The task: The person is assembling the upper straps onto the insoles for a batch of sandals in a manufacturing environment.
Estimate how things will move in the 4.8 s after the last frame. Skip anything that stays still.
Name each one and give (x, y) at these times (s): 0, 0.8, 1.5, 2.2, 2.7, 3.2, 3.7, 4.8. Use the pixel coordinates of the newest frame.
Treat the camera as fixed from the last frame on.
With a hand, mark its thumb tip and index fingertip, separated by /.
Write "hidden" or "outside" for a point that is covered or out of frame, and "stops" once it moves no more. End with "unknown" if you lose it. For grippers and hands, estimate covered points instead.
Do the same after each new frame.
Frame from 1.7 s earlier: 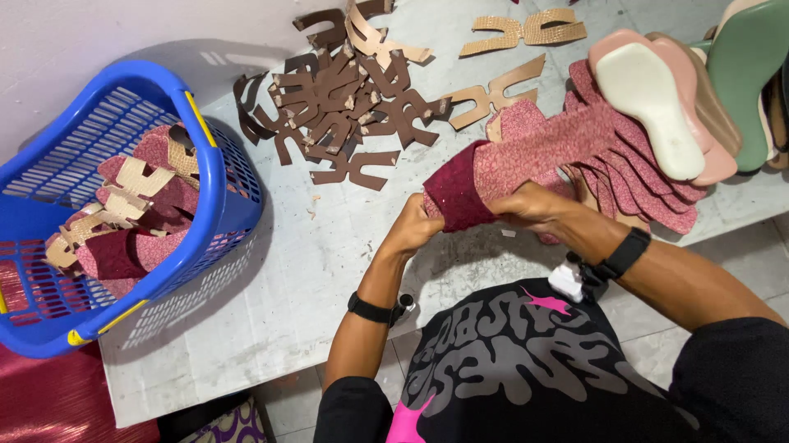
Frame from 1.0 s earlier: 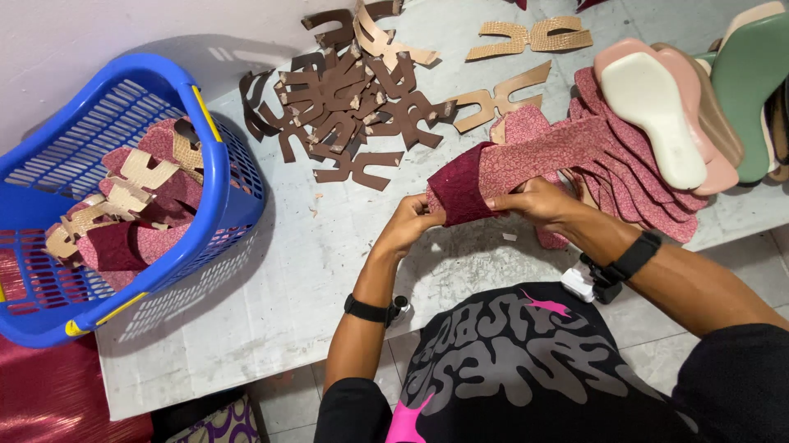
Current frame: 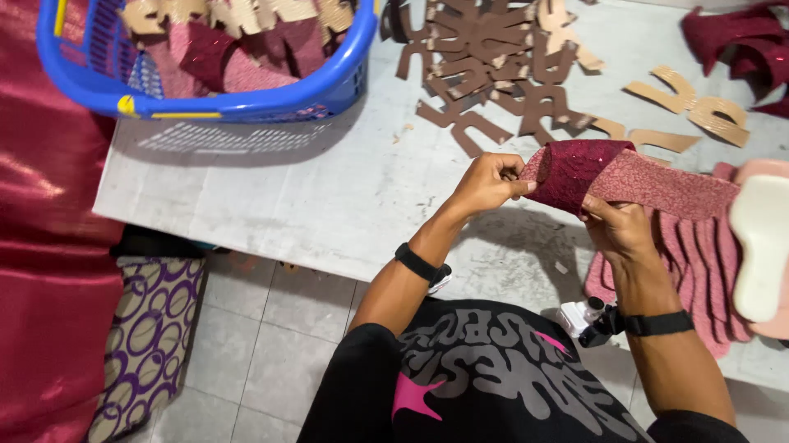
pink sandal with maroon strap: (629, 182) (400, 96) (265, 36) (254, 54) (276, 64) (283, 71) (281, 70) (252, 75)
left hand: (534, 185)/(524, 189) (318, 114)/(327, 114) (195, 62)/(199, 62) (206, 65)/(208, 67) (239, 63)/(239, 70) (250, 75)/(242, 72) (231, 64)/(233, 62) (381, 169)/(384, 169)
right hand: (586, 201)/(587, 190) (380, 126)/(380, 118) (262, 76)/(259, 79) (314, 56)/(306, 58) (325, 66)/(317, 68) (329, 69)/(321, 72) (329, 68)/(322, 71) (561, 229)/(557, 228)

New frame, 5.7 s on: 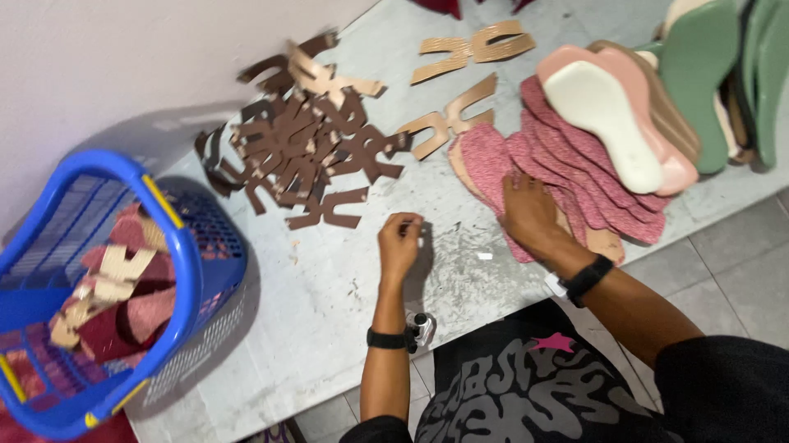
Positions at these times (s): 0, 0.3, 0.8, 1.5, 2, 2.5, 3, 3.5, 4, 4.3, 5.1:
pink patterned insole: (499, 178) (499, 182) (491, 190) (449, 194) (412, 191) (305, 233) (302, 241) (316, 211) (321, 204) (324, 202) (329, 244)
maroon fabric strap: hidden hidden hidden hidden hidden hidden hidden hidden outside outside (351, 193)
tan-backed insole: (469, 176) (469, 176) (469, 176) (437, 177) (452, 152) (470, 182) stops
left hand: (414, 219)/(418, 220) (406, 233)/(408, 232) (352, 253)/(355, 251) (378, 232)/(382, 231) (428, 194)/(433, 194) (298, 218)/(307, 207) (288, 231)/(294, 216) (305, 204)/(308, 188) (309, 198)/(313, 187) (311, 195)/(316, 185) (314, 226)/(317, 206)
right hand: (502, 219)/(508, 180) (498, 217)/(512, 178) (492, 213)/(506, 180) (444, 217)/(460, 189) (425, 237)/(432, 210) (346, 266)/(350, 253) (358, 193)/(360, 192) (441, 15)/(445, 19) outside outside (349, 187)/(334, 185)

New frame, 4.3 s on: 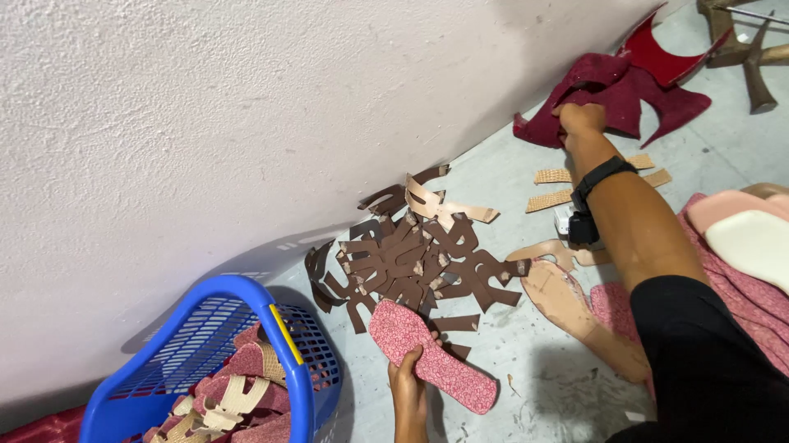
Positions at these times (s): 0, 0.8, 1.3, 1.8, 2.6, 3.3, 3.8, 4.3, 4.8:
pink patterned insole: (432, 357) (452, 426) outside outside outside outside outside outside outside
maroon fabric strap: (584, 100) (498, 392) outside outside outside outside outside outside outside
left hand: (418, 348)/(418, 330) (436, 406)/(437, 378) outside/(458, 440) outside outside outside outside/(424, 441) outside outside
right hand: (555, 110)/(568, 112) (497, 385)/(475, 377) outside/(467, 442) outside outside outside outside outside outside

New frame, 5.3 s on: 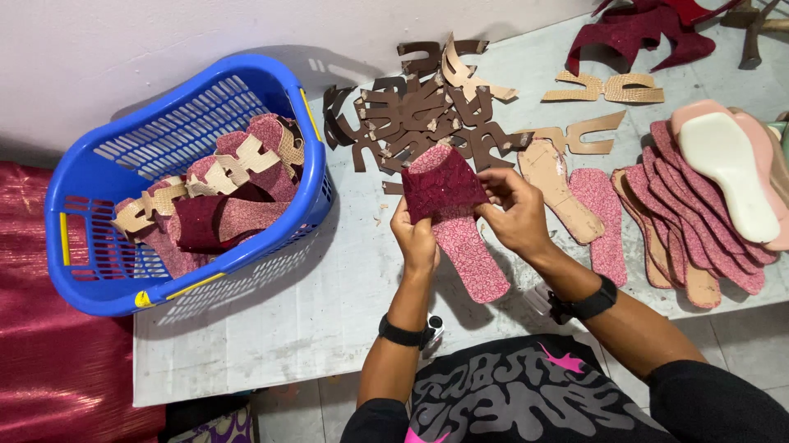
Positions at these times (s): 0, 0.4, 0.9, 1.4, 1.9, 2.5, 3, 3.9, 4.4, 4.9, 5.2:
pink patterned insole: (454, 224) (452, 219) (453, 216) (464, 219) (460, 211) (450, 208) (457, 212) (468, 232) (479, 239) (461, 235) (464, 244)
maroon fabric strap: (441, 188) (437, 182) (440, 180) (451, 180) (456, 170) (446, 169) (451, 168) (455, 191) (469, 193) (458, 207) (468, 220)
left hand: (434, 203)/(428, 183) (431, 201)/(425, 180) (434, 193)/(429, 177) (446, 209)/(437, 188) (437, 199)/(429, 188) (431, 201)/(426, 200) (434, 203)/(431, 202) (440, 211)/(436, 191) (455, 209)/(453, 193) (437, 225)/(438, 202) (453, 222)/(451, 208)
right hand: (474, 204)/(477, 178) (465, 197)/(466, 179) (469, 199)/(465, 187) (477, 197)/(470, 183) (477, 193)/(473, 179) (470, 198)/(464, 185) (469, 197)/(467, 181) (477, 207)/(470, 195) (489, 202)/(485, 181) (495, 232)/(486, 182) (502, 196)/(492, 187)

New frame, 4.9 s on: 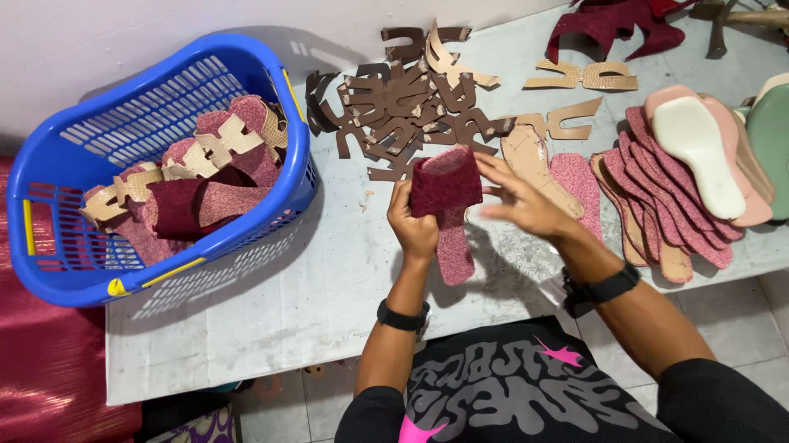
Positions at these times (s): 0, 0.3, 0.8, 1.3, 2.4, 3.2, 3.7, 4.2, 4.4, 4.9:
pink patterned insole: (449, 215) (451, 223) (452, 243) (435, 230) (477, 209) (499, 228) (518, 227) (525, 231) (523, 231) (516, 235)
maroon fabric strap: (445, 187) (455, 199) (462, 216) (426, 187) (457, 175) (460, 220) (478, 219) (485, 225) (480, 223) (475, 226)
left hand: (425, 206)/(425, 182) (440, 202)/(438, 188) (437, 224)/(445, 204) (416, 203)/(414, 185) (461, 203)/(448, 184) (443, 227)/(457, 191) (458, 217)/(471, 209) (470, 220)/(486, 202) (466, 217)/(479, 204) (467, 219)/(471, 217)
right hand: (483, 210)/(472, 160) (489, 173)/(478, 166) (494, 195)/(484, 192) (461, 213)/(456, 174) (483, 182)/(477, 173) (484, 207)/(475, 202) (504, 207)/(495, 197) (514, 216)/(505, 209) (509, 213)/(500, 207) (497, 215)/(496, 212)

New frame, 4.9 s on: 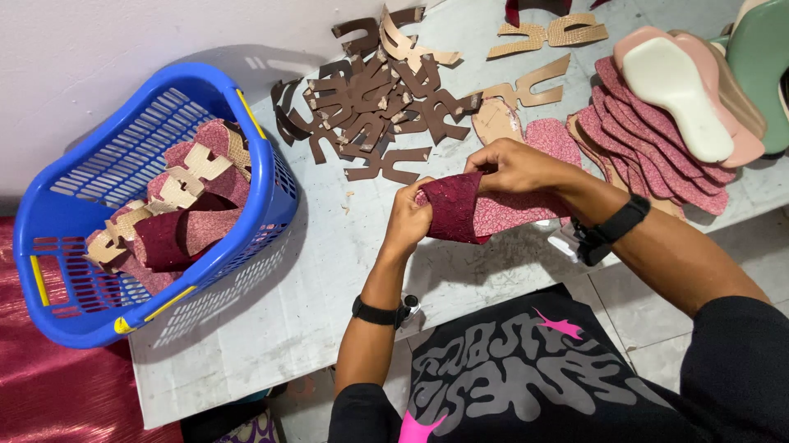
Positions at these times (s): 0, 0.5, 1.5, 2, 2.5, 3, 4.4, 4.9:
pink patterned insole: (493, 209) (476, 207) (456, 157) (469, 176) (525, 162) (549, 166) (414, 203) (374, 208)
maroon fabric strap: (451, 207) (433, 205) (404, 190) (426, 212) (480, 205) (502, 208) (373, 234) (331, 238)
left hand: (443, 200)/(446, 198) (419, 204)/(427, 193) (396, 198)/(395, 185) (416, 222)/(416, 211) (469, 215)/(469, 198) (489, 219)/(492, 206) (358, 245)/(363, 233) (317, 250)/(315, 226)
right hand: (470, 192)/(470, 189) (453, 188)/(454, 175) (438, 197)/(442, 199) (454, 204)/(446, 191) (499, 183)/(492, 173) (521, 183)/(513, 174) (403, 209)/(398, 199) (382, 201)/(371, 189)

